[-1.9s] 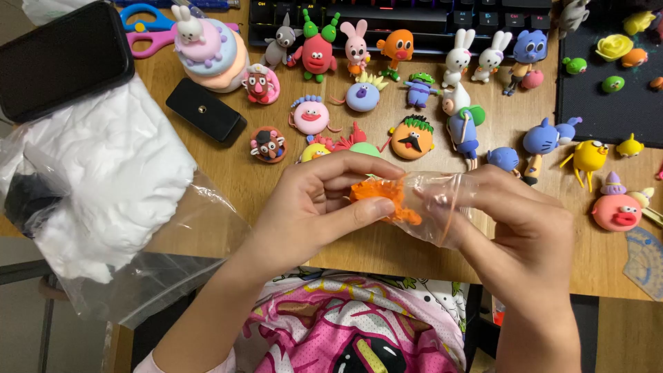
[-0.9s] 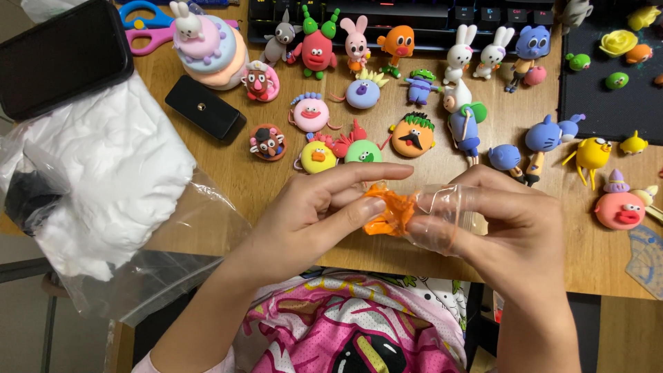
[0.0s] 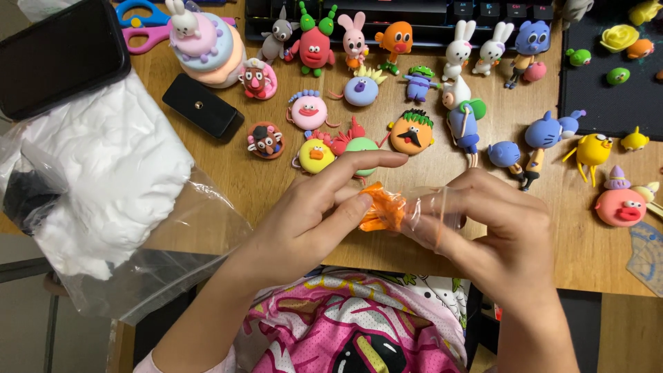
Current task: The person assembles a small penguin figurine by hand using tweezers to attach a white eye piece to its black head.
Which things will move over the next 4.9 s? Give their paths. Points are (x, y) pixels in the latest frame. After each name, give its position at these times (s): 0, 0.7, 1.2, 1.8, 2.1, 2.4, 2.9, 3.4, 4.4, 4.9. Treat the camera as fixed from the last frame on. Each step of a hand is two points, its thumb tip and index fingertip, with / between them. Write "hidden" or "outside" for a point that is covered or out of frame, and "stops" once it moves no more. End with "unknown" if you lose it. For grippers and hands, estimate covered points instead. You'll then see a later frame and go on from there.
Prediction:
small zip bag of orange clay: (402, 211) (402, 220) (401, 218) (370, 201) (367, 201) (369, 203) (372, 202) (376, 199) (390, 225) (395, 223)
left hand: (370, 198)/(403, 160) (418, 239)/(420, 185) (415, 242)/(426, 186) (369, 221)/(371, 163) (367, 221)/(368, 164) (370, 226)/(371, 166) (371, 220)/(374, 166) (376, 219)/(378, 162) (386, 245)/(403, 186) (394, 243)/(408, 185)
right hand: (407, 219)/(417, 208) (409, 227)/(410, 209) (407, 230)/(409, 210) (467, 201)/(453, 192) (458, 204)/(455, 195) (464, 205)/(454, 199) (459, 198)/(454, 194) (488, 192)/(471, 208) (408, 237)/(404, 213) (402, 230)/(407, 215)

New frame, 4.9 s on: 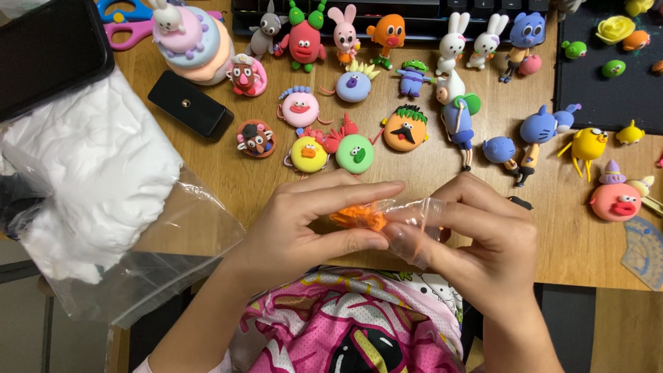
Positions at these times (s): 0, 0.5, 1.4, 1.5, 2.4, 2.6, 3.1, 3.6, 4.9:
small zip bag of orange clay: (385, 223) (388, 205) (392, 208) (386, 202) (75, 181) (32, 184) (17, 155) (44, 156) (49, 159)
tiny orange clay piece: hidden hidden hidden hidden (409, 200) (393, 194) (378, 160) hidden hidden
left hand: (384, 244)/(398, 184) (359, 205)/(369, 172) (370, 205)/(373, 174) (363, 198)/(366, 167) (45, 199)/(17, 171) (0, 201)/outside outside (5, 160)/outside (370, 228)/(378, 216)
right hand: (394, 230)/(398, 214) (412, 205)/(422, 206) (404, 209)/(412, 202) (416, 200)/(418, 200) (413, 206)/(398, 183) (393, 202)/(376, 177) (377, 163)/(370, 146) (396, 162)/(375, 189) (394, 235)/(401, 190)

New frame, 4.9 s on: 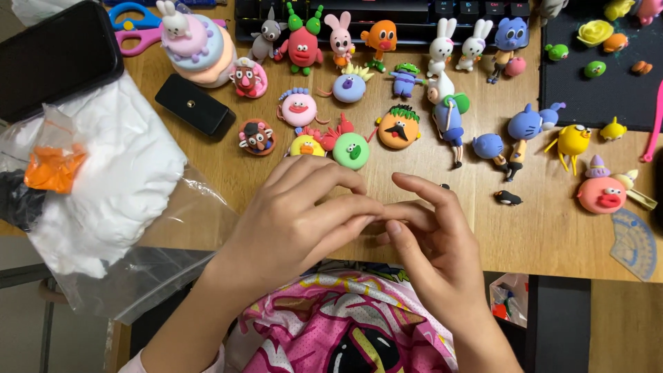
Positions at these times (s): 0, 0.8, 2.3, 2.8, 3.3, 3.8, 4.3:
tiny orange clay piece: hidden hidden hidden (443, 44) (441, 61) (442, 56) hidden
left hand: (369, 217)/(377, 205) (364, 183)/(365, 171) (442, 30)/(444, 18) (438, 21)/(440, 17) (436, 42)/(448, 26) (434, 31)/(441, 26) (429, 39)/(431, 41)
right hand: (392, 225)/(399, 182) (406, 213)/(411, 150) (455, 53)/(452, 63) (454, 58)/(443, 58) (448, 72)/(450, 71) (457, 63)/(443, 67) (445, 72)/(447, 75)

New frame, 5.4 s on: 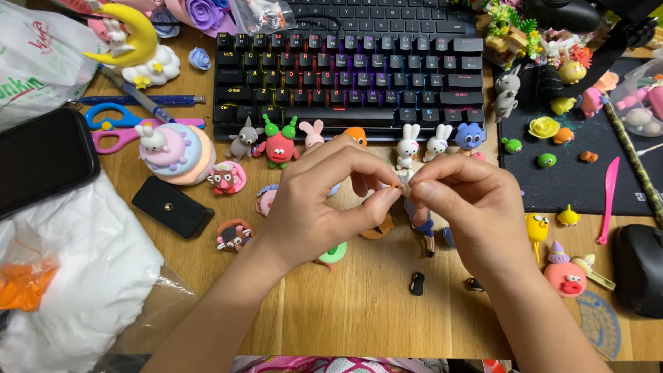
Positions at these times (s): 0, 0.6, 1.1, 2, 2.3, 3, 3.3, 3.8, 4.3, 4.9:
tiny orange clay piece: (399, 188) hidden hidden (397, 172) (395, 172) (397, 174) (398, 175) (399, 176) hidden hidden
left hand: (394, 187)/(391, 184) (388, 181)/(393, 177) (386, 179)/(374, 189) (383, 171)/(393, 172) (389, 176)/(389, 172) (394, 180)/(386, 176) (388, 174)/(389, 175) (392, 182)/(394, 168) (394, 185)/(394, 174) (381, 171)/(389, 161)
right hand: (417, 188)/(417, 187) (423, 179)/(412, 173) (451, 160)/(439, 182) (444, 163)/(424, 168) (434, 165)/(426, 163) (429, 167)/(434, 171) (458, 148)/(435, 178) (421, 173)/(416, 166) (416, 184)/(416, 178) (430, 178)/(415, 165)

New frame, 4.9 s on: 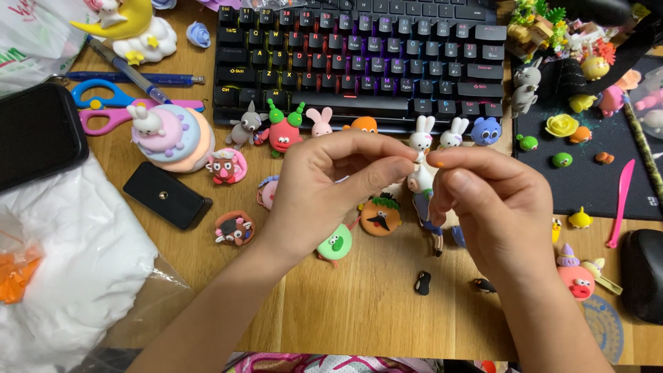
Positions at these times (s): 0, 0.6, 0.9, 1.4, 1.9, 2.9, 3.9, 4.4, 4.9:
tiny orange clay piece: (438, 164) (455, 149) hidden hidden hidden hidden (447, 153) stops
left hand: (405, 167)/(412, 156) (406, 161)/(409, 161) (405, 166)/(409, 156) (394, 148)/(408, 152) (396, 152)/(395, 156) (404, 161)/(411, 157) (401, 157)/(411, 155) stops
right hand: (452, 175)/(436, 160) (462, 170)/(450, 168) (455, 169)/(448, 158) (491, 143)/(463, 162) (462, 156)/(466, 168) (451, 165)/(443, 159) (461, 170)/(439, 152) (458, 159)/(448, 159) (463, 172)/(438, 151)

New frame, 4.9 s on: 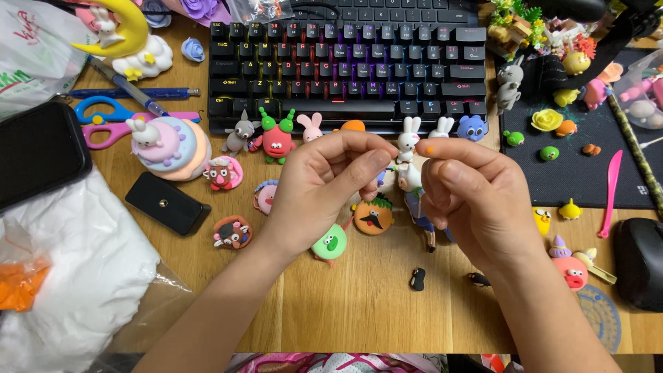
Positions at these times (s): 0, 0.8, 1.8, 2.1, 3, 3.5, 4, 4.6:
tiny orange clay piece: (429, 150) (428, 143) (419, 142) (418, 147) (422, 141) (426, 147) (500, 170) hidden
tiny orange clay piece: hidden hidden (399, 144) (397, 161) (395, 140) (397, 142) (386, 127) (400, 161)
left hand: (382, 155)/(393, 156) (381, 156)/(393, 152) (380, 155)/(402, 142) (386, 165)/(395, 161) (382, 156)/(398, 138) (379, 153)/(400, 139) (355, 142)/(383, 128) (363, 170)/(402, 156)
right hand: (443, 168)/(421, 150) (439, 170)/(423, 144) (437, 163)/(414, 143) (436, 163)/(412, 148) (437, 161)/(415, 142) (441, 158)/(417, 150) (491, 211)/(505, 159) (407, 298)/(434, 263)

